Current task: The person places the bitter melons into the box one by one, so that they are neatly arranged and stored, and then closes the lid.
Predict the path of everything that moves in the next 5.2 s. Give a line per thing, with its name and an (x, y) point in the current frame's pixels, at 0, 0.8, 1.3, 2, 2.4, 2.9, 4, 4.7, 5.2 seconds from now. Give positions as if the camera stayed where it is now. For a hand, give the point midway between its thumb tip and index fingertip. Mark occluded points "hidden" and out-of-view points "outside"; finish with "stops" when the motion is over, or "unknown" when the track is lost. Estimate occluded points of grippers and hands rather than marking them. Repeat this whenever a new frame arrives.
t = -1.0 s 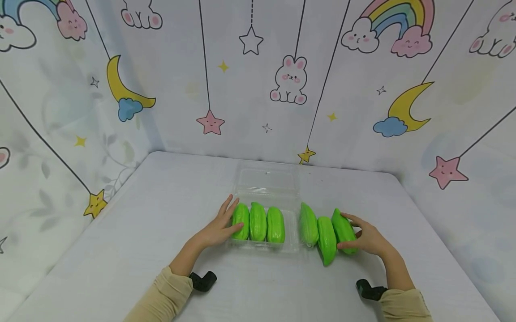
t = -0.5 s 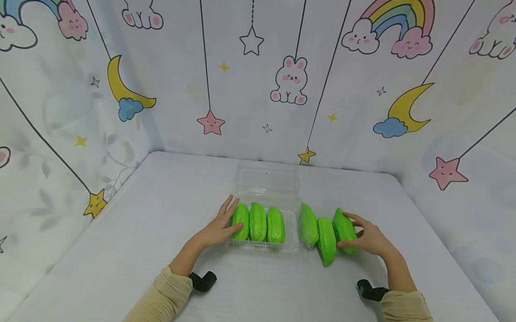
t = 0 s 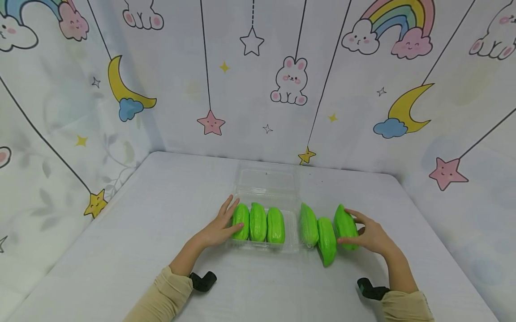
green bitter melon: (346, 228) (341, 225) (336, 224) (328, 221) (323, 218) (316, 216) (299, 216) (293, 219) (291, 222)
right hand: (345, 225) (339, 222) (335, 220) (328, 219) (323, 216) (316, 215) (296, 215) (287, 218) (283, 221)

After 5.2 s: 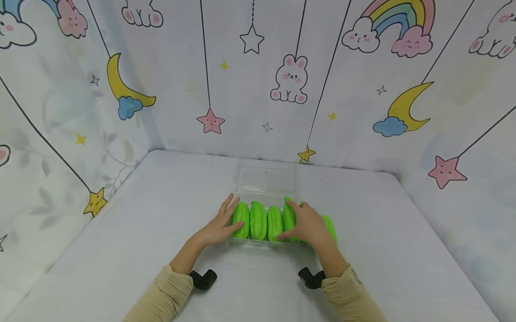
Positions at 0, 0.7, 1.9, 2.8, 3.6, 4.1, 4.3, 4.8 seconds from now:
right hand: (284, 220) (283, 221) (302, 216) (322, 220) (332, 227) (331, 231) stops

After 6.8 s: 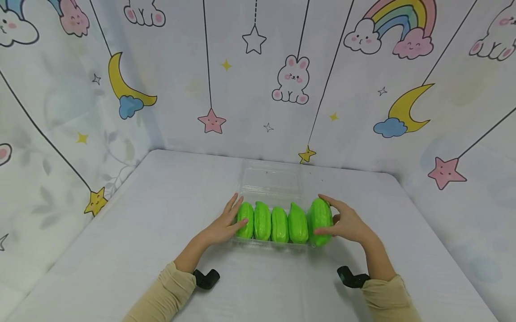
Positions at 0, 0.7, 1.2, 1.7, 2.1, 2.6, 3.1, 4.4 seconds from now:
green bitter melon: (322, 221) (306, 217) (296, 216) (282, 216) (272, 215) (263, 215) (258, 214) (254, 217)
right hand: (318, 214) (302, 209) (291, 208) (278, 208) (268, 208) (258, 208) (252, 206) (250, 207)

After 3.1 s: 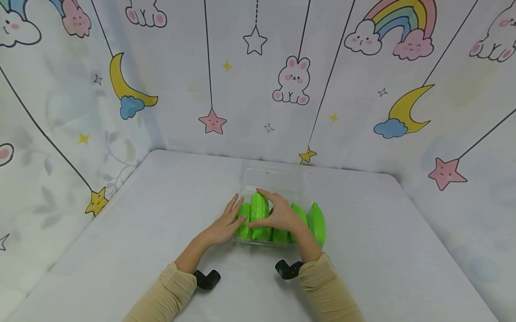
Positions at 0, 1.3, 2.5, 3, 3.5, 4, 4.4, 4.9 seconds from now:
right hand: (253, 207) (251, 208) (275, 205) (290, 207) (305, 207) (314, 211) (321, 215) (322, 219)

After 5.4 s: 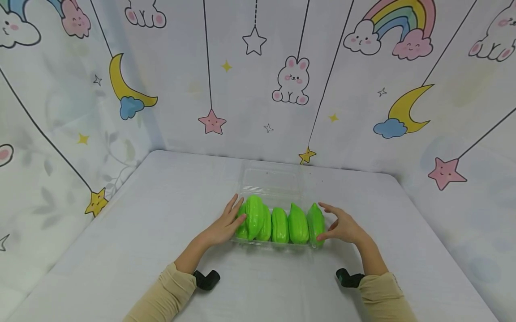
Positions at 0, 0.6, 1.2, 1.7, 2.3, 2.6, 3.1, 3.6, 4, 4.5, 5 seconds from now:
green bitter melon: (317, 224) (317, 225) (318, 224) (323, 220) (325, 215) (325, 213) (318, 210) (304, 212) (296, 212) (289, 215) (287, 218)
right hand: (320, 221) (317, 224) (318, 223) (323, 219) (325, 215) (325, 213) (319, 211) (304, 210) (294, 210) (287, 213) (284, 215)

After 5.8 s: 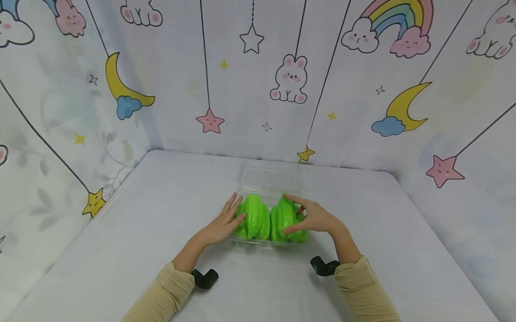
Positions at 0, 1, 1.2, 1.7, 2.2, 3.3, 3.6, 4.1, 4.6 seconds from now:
right hand: (286, 214) (311, 184) (309, 186) (306, 187) (310, 187) (313, 203) (314, 218) (314, 243) (314, 246)

